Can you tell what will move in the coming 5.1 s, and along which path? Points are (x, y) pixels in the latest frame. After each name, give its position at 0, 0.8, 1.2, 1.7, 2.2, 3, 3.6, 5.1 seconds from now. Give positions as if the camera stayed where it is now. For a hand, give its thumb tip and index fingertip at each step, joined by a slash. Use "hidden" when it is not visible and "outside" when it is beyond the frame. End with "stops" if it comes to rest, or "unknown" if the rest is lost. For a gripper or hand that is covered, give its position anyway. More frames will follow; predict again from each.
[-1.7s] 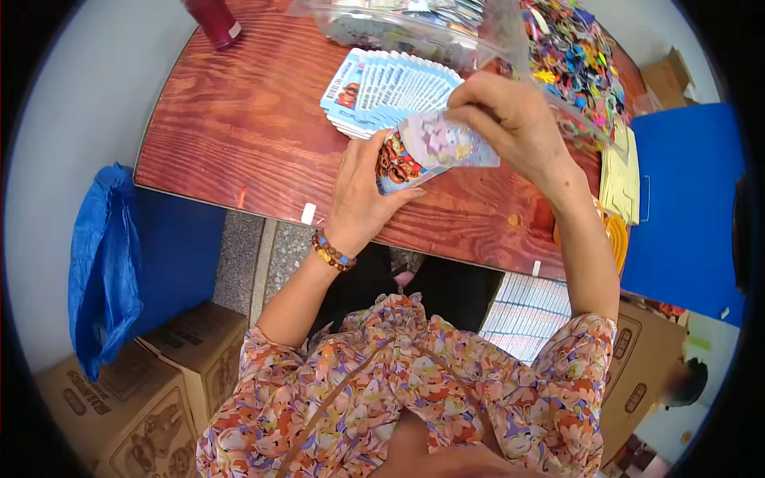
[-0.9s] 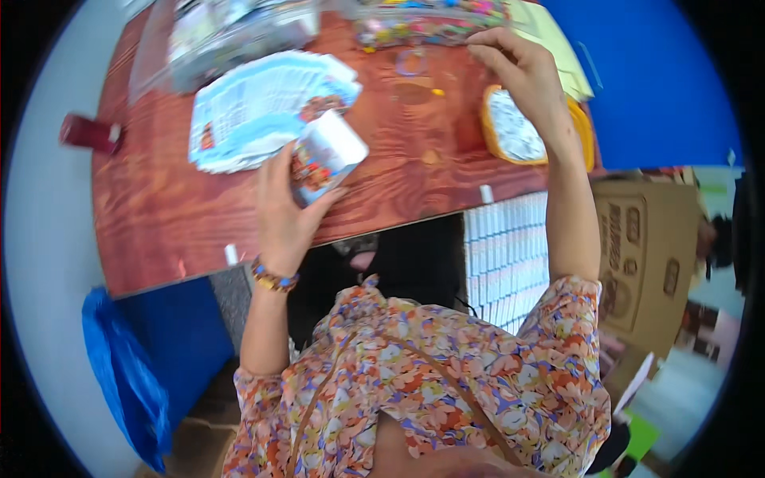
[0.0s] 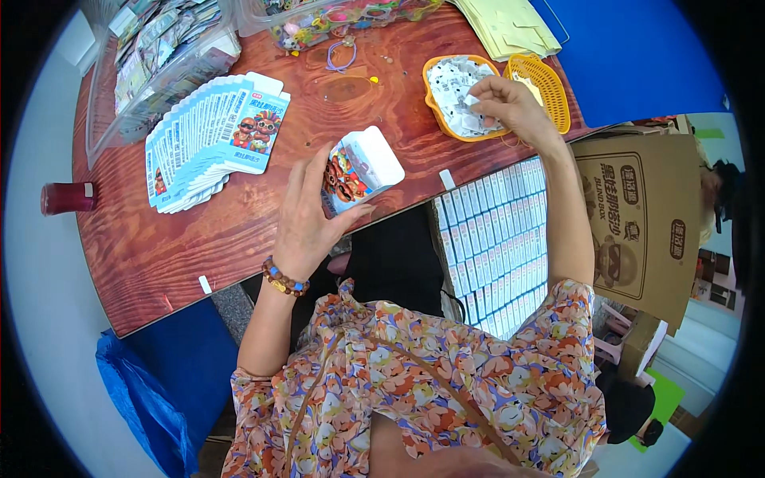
blue cartoon-printed box: (357, 173) (364, 169) (371, 152) (343, 147) (324, 170) (306, 138) (311, 166) (310, 156)
small white packet: (471, 100) (457, 98) (434, 102) hidden hidden hidden hidden hidden
small blue plastic toy: hidden hidden hidden hidden hidden (324, 78) (308, 142) (327, 143)
left hand: (365, 206)/(328, 144) (371, 205)/(338, 142) (371, 185)/(339, 135) (363, 174)/(318, 127) (346, 198)/(296, 149) (330, 166)/(274, 124) (324, 190)/(276, 136) (319, 186)/(273, 136)
right hand: (472, 105)/(472, 101) (452, 101)/(458, 103) (441, 94)/(438, 99) (363, 148)/(352, 146) outside (351, 70)/(349, 76) (350, 136)/(339, 134) (353, 143)/(350, 142)

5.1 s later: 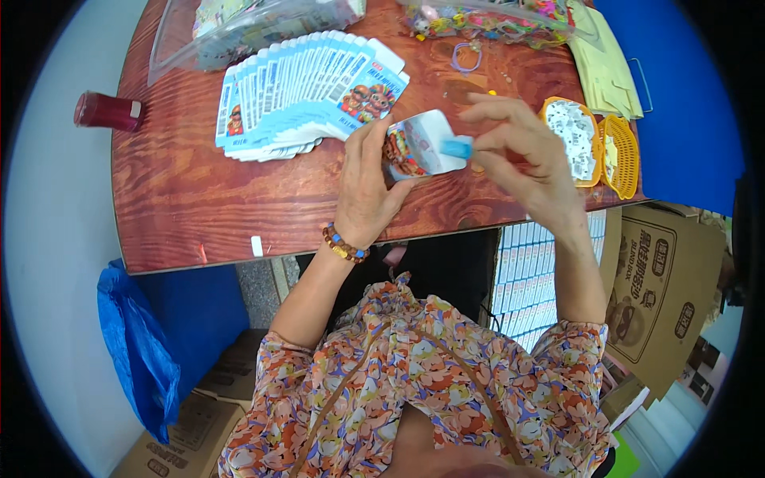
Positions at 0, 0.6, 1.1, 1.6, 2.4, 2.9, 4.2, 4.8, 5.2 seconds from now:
blue cartoon-printed box: (416, 148) (413, 152) (419, 142) (448, 138) (455, 166) (455, 169) (442, 140) (441, 173) (436, 182)
purple loop bracelet toy: (466, 56) (463, 57) (487, 109) hidden hidden hidden hidden hidden hidden
left hand: (411, 179)/(388, 116) (414, 181)/(382, 120) (417, 177)/(385, 119) (441, 175)/(420, 117) (457, 200)/(442, 141) (458, 203)/(444, 142) (453, 172)/(415, 115) (424, 185)/(411, 137) (424, 194)/(421, 155)
right hand: (482, 157)/(481, 156) (472, 57)/(481, 49) (487, 94)/(479, 94) (495, 132)/(482, 118) (588, 151)/(596, 144) (613, 146)/(614, 145) (463, 170)/(473, 145) (466, 170)/(465, 145) (460, 169)/(453, 155)

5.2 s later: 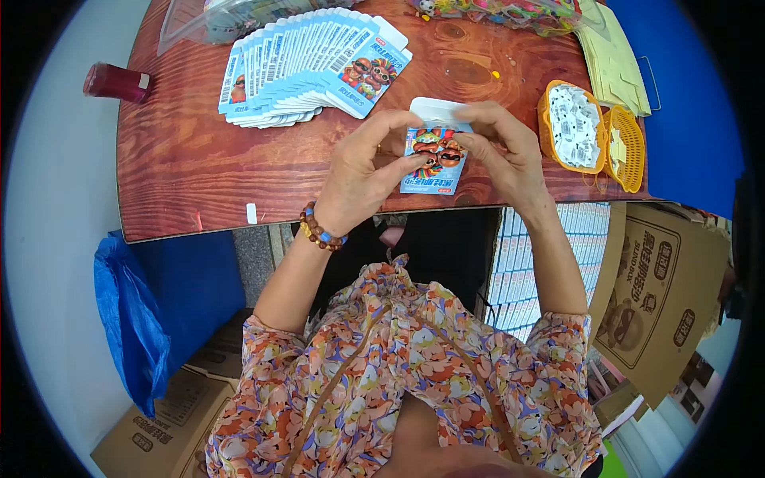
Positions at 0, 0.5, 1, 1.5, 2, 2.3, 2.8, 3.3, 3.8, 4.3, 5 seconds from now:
blue cartoon-printed box: (435, 153) (433, 170) (431, 177) (438, 181) (440, 185) (441, 187) (437, 184) (452, 184) (455, 229) (497, 379) (474, 367)
left hand: (422, 164)/(421, 125) (421, 173)/(417, 132) (425, 178)/(407, 130) (430, 179)/(424, 125) (431, 185)/(435, 128) (433, 187)/(437, 132) (431, 184)/(435, 133) (439, 186)/(446, 145) (448, 222)/(464, 198) (454, 259)/(476, 229) (422, 255)/(441, 227)
right hand: (459, 140)/(453, 126) (459, 141)/(443, 126) (459, 157)/(445, 140) (464, 176)/(450, 145) (468, 172)/(455, 149) (469, 165)/(458, 151) (462, 181)/(452, 151) (479, 176)/(471, 155) (466, 237)/(463, 217) (500, 374)/(502, 372) (478, 362)/(483, 360)

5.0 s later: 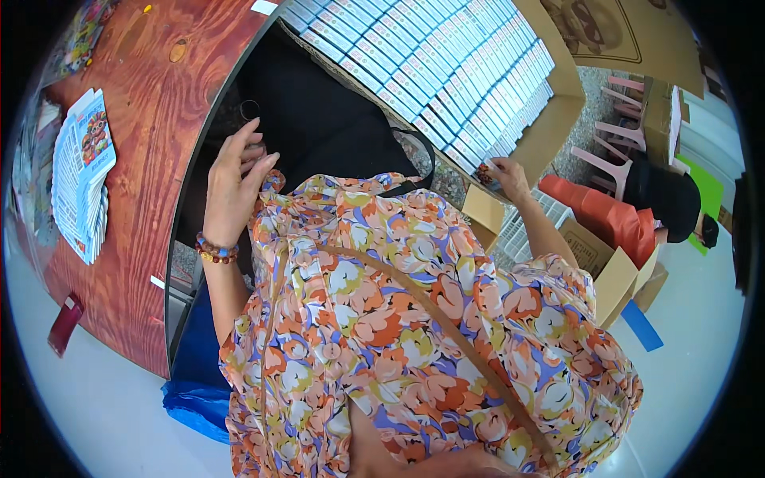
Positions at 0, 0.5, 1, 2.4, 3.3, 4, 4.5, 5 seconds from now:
blue cartoon-printed box: (96, 136) (96, 136) (95, 141) (117, 143) (137, 149) (149, 154) (151, 149) (152, 146)
left hand: (270, 158)/(258, 122) (260, 170)/(244, 136) (110, 138)/(70, 152) (135, 146)/(99, 165) (134, 161)/(101, 155) (144, 166)/(109, 156) (146, 160)/(106, 155) (143, 154)/(107, 141)
right hand: (486, 169)/(489, 163) (473, 167)/(469, 160) (465, 101)/(472, 100) (117, 116)/(99, 104) (117, 119)/(105, 120) (116, 122)/(109, 131) (132, 121)/(114, 138) (138, 120)/(115, 125)

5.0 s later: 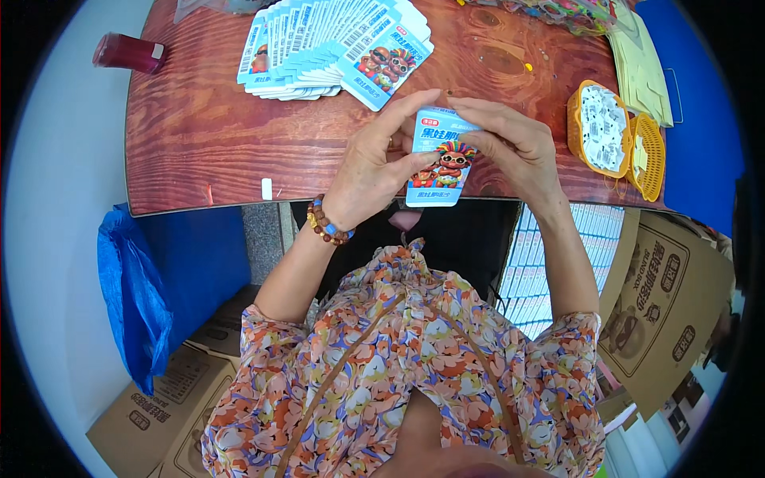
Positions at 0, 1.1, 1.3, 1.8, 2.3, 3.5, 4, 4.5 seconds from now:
blue cartoon-printed box: (441, 157) (336, 93) (255, 99) (258, 104) (331, 69) (408, 86) (427, 104) (434, 97)
left hand: (437, 154)/(438, 99) (375, 110)/(286, 49) (308, 94)/(220, 68) (295, 119)/(244, 87) (351, 101)/(292, 56) (413, 119)/(379, 51) (430, 142)/(400, 73) (435, 136)/(406, 61)
right hand: (467, 138)/(458, 109) (347, 62)/(339, 69) outside outside outside (450, 85)/(437, 65) outside outside

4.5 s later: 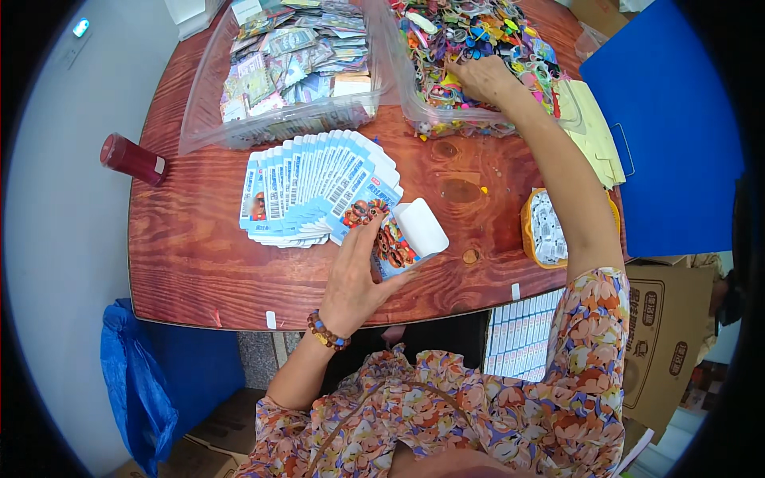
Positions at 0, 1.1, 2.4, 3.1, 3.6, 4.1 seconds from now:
yellow plastic toy: (451, 80) (424, 237) hidden hidden hidden hidden
left hand: (409, 272)/(381, 213) (408, 258)/(372, 207) stops
right hand: (464, 76)/(457, 66) (438, 207)/(435, 197) (480, 64)/(482, 66) (480, 93)/(476, 88) (460, 80)/(457, 78) (468, 90)/(465, 83)

